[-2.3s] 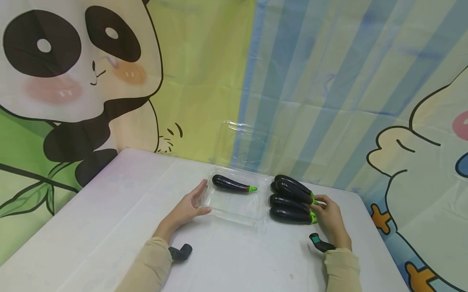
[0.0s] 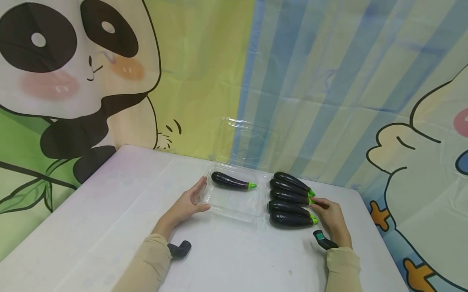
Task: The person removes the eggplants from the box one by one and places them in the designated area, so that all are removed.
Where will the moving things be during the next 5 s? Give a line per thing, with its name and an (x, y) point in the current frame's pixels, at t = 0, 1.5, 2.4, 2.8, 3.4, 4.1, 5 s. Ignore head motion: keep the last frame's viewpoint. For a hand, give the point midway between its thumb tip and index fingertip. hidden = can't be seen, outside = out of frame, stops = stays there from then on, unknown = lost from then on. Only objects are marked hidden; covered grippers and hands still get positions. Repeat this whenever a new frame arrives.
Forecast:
right hand: (311, 202) (311, 203) (310, 182) (295, 176) (264, 182) (246, 185) (244, 191)

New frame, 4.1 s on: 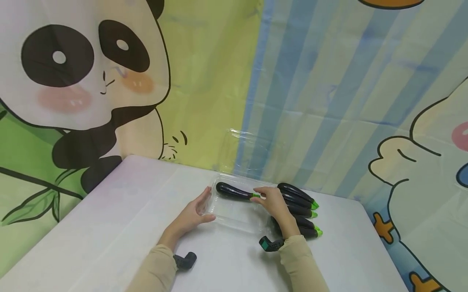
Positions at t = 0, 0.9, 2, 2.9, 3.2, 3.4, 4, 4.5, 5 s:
dark purple toy eggplant: (235, 192) (234, 192) (234, 192) (234, 193) (236, 193) (238, 192) (266, 185) (298, 189) (299, 197)
right hand: (250, 196) (248, 202) (249, 196) (248, 195) (252, 194) (255, 193) (289, 190) (320, 196) (320, 206)

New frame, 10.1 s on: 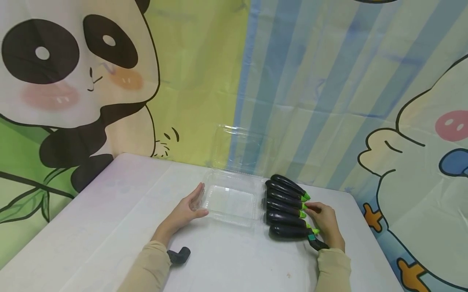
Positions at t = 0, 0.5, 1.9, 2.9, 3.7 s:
clear plastic clamshell box: (232, 199) (231, 201) (228, 226) (226, 238) (226, 238)
left hand: (204, 198) (203, 199) (198, 223) (184, 217) (184, 167)
right hand: (305, 208) (307, 206) (314, 211) (316, 211) (321, 187)

